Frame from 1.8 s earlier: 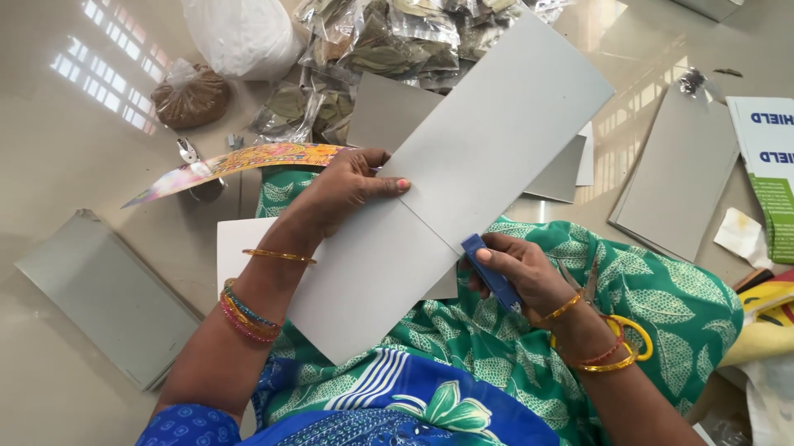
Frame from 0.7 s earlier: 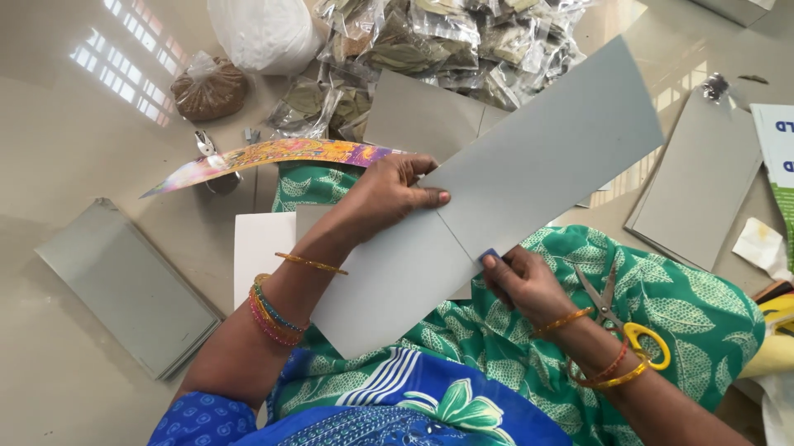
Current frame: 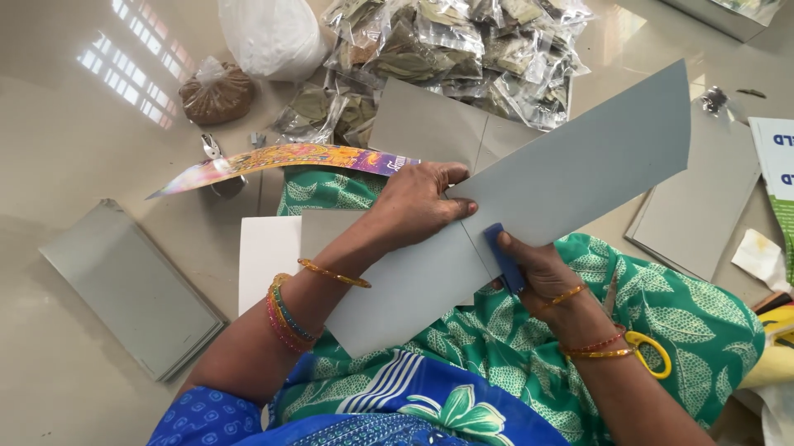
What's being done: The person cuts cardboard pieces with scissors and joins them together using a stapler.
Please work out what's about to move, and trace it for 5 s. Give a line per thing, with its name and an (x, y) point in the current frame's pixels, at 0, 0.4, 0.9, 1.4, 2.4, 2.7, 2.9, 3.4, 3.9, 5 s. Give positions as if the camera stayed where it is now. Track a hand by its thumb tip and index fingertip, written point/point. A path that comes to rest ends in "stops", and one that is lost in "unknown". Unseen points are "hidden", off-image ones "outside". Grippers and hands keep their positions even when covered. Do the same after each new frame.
long two-piece cardboard strip: (502, 217) (496, 209) (509, 197) (526, 182) (513, 192) (470, 147) (497, 156) (484, 169) (505, 162) (575, 97)
blue stapler: (504, 258) (503, 258) (493, 257) (478, 264) (508, 248) (538, 349) (720, 225) (583, 198) (567, 214) (574, 188)
left hand: (472, 208)/(470, 187) (469, 202)/(469, 186) (467, 227)/(462, 182) (447, 253)/(450, 236) (483, 246)/(477, 240) (429, 165)/(438, 166) (427, 103)/(432, 91) (479, 128)/(477, 91) (492, 150)/(490, 90) (435, 72)/(446, 44)
right hand: (503, 235)/(494, 225) (502, 244)/(488, 234) (484, 241)/(488, 221) (467, 261)/(472, 228) (521, 225)/(502, 226) (544, 324)/(501, 320) (720, 227)/(667, 197) (559, 198)/(538, 177) (534, 199)/(521, 202) (594, 138)/(567, 164)

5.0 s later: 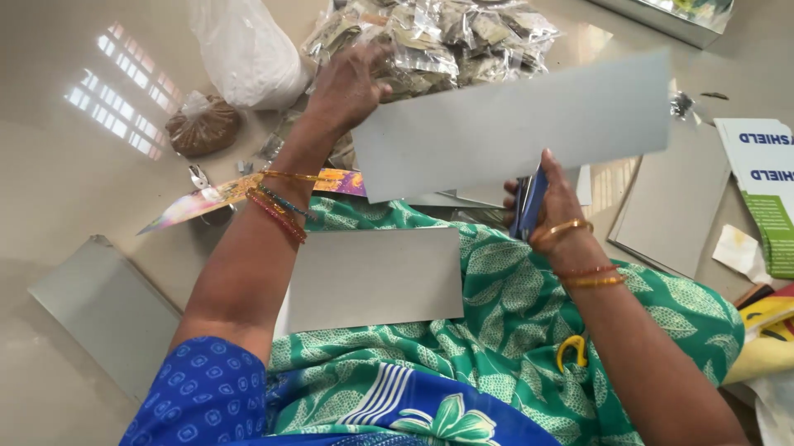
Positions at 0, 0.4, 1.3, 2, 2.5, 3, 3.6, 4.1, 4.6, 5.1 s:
long two-piece cardboard strip: (511, 126) (451, 179) stops
blue stapler: (530, 204) (485, 319) (498, 339) stops
yellow-handled scissors: (573, 347) (573, 347) (573, 347) (573, 347) (573, 347) (573, 347) (573, 347) (593, 321) (695, 353) (662, 358)
grey cardboard piece: (375, 278) (366, 283) (361, 284) (383, 271) (476, 228) (657, 332) (398, 352) stops
white cardboard piece: (283, 316) (283, 316) (271, 270) (429, 310) (366, 278) (366, 283) (335, 218) (384, 297) (398, 272) (413, 254)
left hand: (394, 102)/(403, 76) (353, 275)/(343, 226) (294, 280)/(253, 229) (344, 317)/(300, 222) (339, 339)/(306, 239) (404, 251)/(394, 223) (304, 165)/(300, 151) (416, 243)/(408, 238) (437, 230)/(427, 222) (428, 195)/(424, 195)
right hand: (548, 155)/(528, 179) (464, 351)/(482, 307) (427, 344)/(409, 243) (480, 252)/(482, 235) (581, 195)/(578, 185) (789, 297)/(792, 292) (545, 279)/(551, 276) (574, 358)/(624, 333) (667, 381)/(722, 371) (654, 358)/(611, 349)

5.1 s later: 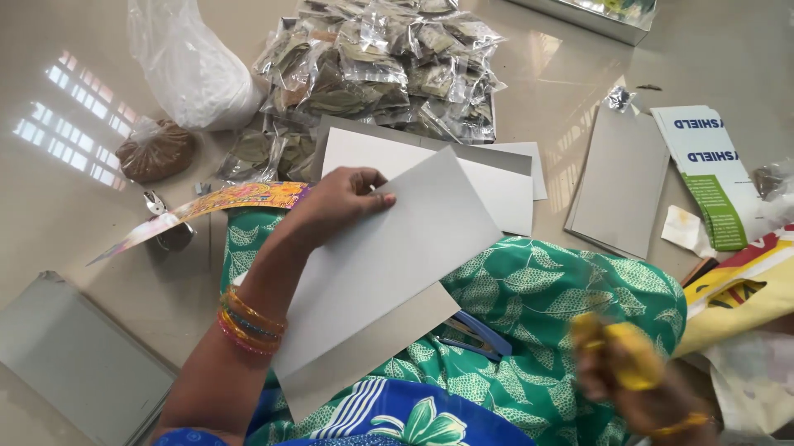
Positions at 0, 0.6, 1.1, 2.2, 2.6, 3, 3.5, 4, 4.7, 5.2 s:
yellow-handled scissors: (614, 347) (486, 315) (489, 317) (491, 307) (494, 299) (490, 296) (485, 290) (488, 284) (662, 321) (651, 320)
white cardboard piece: (385, 260) (402, 254) (405, 255) (407, 264) (406, 270) (394, 279) (394, 290) (395, 304) (285, 250) (316, 328)
small white cardboard offcut: hidden hidden hidden hidden hidden (485, 236) (484, 247) (490, 256) (478, 293) (478, 293)
left hand: (393, 200)/(391, 200) (422, 196)/(421, 194) (426, 194)/(424, 193) (432, 207)/(433, 205) (444, 216)/(444, 209) (445, 218)/(444, 212) (450, 229)/(447, 216) (460, 251)/(459, 241) (297, 166)/(295, 171) (340, 249)/(342, 251)
right hand: (621, 346)/(583, 340) (492, 332)/(493, 338) (497, 333)/(493, 340) (497, 323)/(501, 331) (497, 312)/(499, 329) (493, 311)/(494, 327) (487, 304)/(484, 319) (489, 293)/(477, 311) (639, 348)/(684, 349) (646, 344)/(679, 343)

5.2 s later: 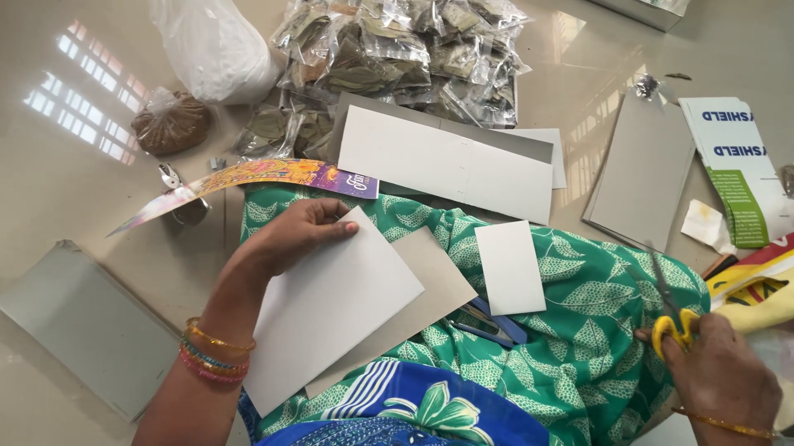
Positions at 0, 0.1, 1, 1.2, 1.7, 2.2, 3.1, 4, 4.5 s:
yellow-handled scissors: (670, 312) (671, 316) (647, 326) stops
grey cardboard piece: (416, 297) (416, 297) (432, 275) (643, 113) (520, 155) (513, 148) (521, 134) stops
white cardboard piece: (329, 307) (323, 308) (256, 263) (340, 263) (371, 274) (369, 277) (375, 280) (375, 279) (372, 274)
left hand: (356, 229)/(357, 231) (347, 232)/(353, 231) (219, 172)/(230, 166) (340, 180)/(339, 167) (414, 177)/(418, 187) (419, 188)/(420, 184) (425, 193)/(419, 183) (422, 191)/(419, 181) (425, 179)/(420, 179)
right hand: (662, 336)/(697, 336) (661, 339)/(703, 331) (525, 243)/(509, 241) (605, 197)/(599, 186) (503, 215)/(498, 209) (498, 211)/(492, 207) (483, 230)/(486, 205) stops

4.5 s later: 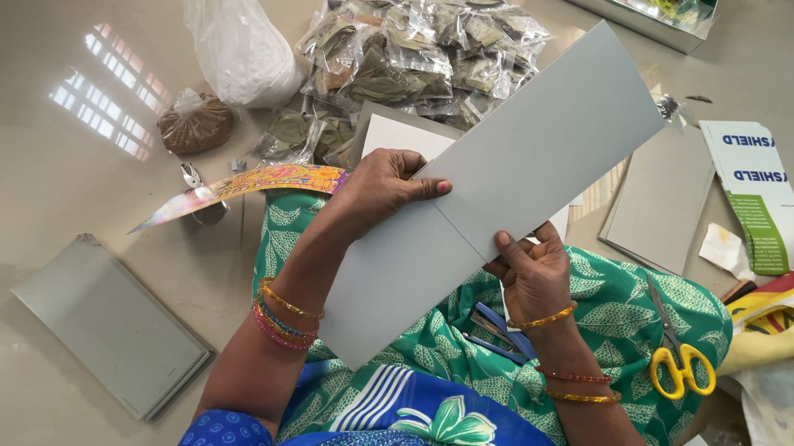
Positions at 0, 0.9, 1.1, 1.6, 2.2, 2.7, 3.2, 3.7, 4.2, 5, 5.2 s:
blue stapler: (501, 333) (501, 333) (501, 333) (494, 313) (509, 273) (501, 270) (503, 267) (484, 259) (479, 260) (465, 251) (460, 257)
grey cardboard piece: (546, 144) (586, 145) (559, 128) (473, 74) (521, 111) (558, 144) (565, 157) (599, 144) (596, 144) (607, 162) (621, 178)
white cardboard piece: (391, 279) (401, 291) (381, 282) (375, 273) (380, 286) (391, 292) (397, 301) (390, 301) (389, 302) (368, 297) (364, 302)
left hand: (448, 186)/(441, 186) (463, 205)/(453, 205) (438, 196)/(437, 187) (379, 153)/(385, 151) (414, 181)/(419, 177) (441, 200)/(441, 197) (460, 209)/(457, 204) (449, 205)/(444, 195) (445, 208)/(444, 199) (437, 244)/(438, 232) (431, 260)/(429, 246)
right hand: (504, 234)/(510, 214) (517, 245)/(526, 216) (513, 252)/(519, 237) (483, 322)/(491, 291) (494, 244)/(475, 247) (493, 266)/(507, 291) (498, 245)/(485, 237) (475, 241)/(478, 230) (471, 241)/(474, 236) (454, 247)/(452, 243) (452, 257)/(448, 256)

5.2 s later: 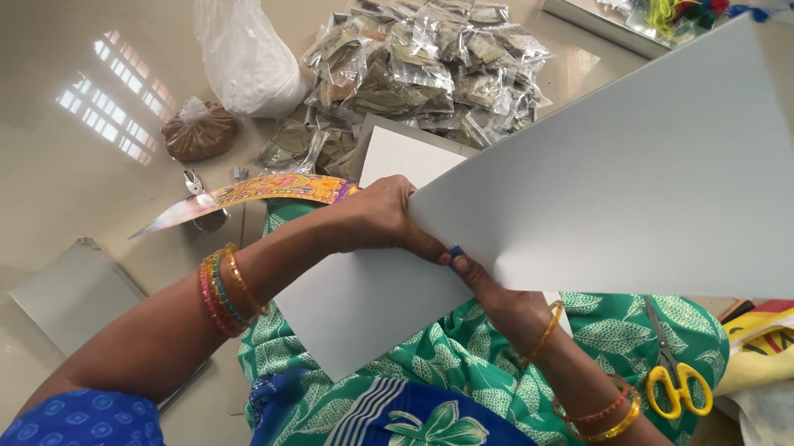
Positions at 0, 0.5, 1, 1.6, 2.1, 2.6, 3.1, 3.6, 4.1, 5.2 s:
blue stapler: (464, 260) (474, 285) (510, 254) (507, 343) (544, 328) (585, 241) (514, 269) (514, 258) (566, 228) (487, 342)
grey cardboard piece: (627, 186) (642, 263) (655, 237) (487, 232) (511, 205) (376, 257) (397, 266) (397, 277) (472, 161) (448, 154)
white cardboard piece: (367, 302) (368, 322) (414, 201) (375, 183) (384, 180) (516, 58) (530, 113) (573, 128) (674, 135) (543, 209)
small white cardboard offcut: (557, 312) (557, 312) (557, 312) (557, 312) (557, 312) (557, 312) (557, 312) (557, 312) (557, 312) (540, 305)
colourful printed card strip: (264, 188) (264, 188) (264, 188) (264, 188) (264, 188) (264, 188) (264, 188) (264, 188) (264, 188) (274, 43)
left hand: (435, 262)/(433, 249) (443, 284)/(441, 266) (494, 353)/(455, 338) (415, 211)/(417, 206) (458, 208)/(456, 207) (390, 137)/(408, 107) (419, 178)/(443, 153) (437, 190)/(459, 163) (370, 166)/(362, 150) (217, 82)/(224, 80)
right hand: (455, 260)/(451, 259) (459, 291)/(455, 287) (517, 225)/(501, 230) (513, 328)/(476, 305) (559, 316)/(520, 291) (589, 228)/(562, 211) (490, 266)/(486, 244) (494, 253)/(503, 252) (567, 189)/(555, 207) (513, 321)/(524, 287)

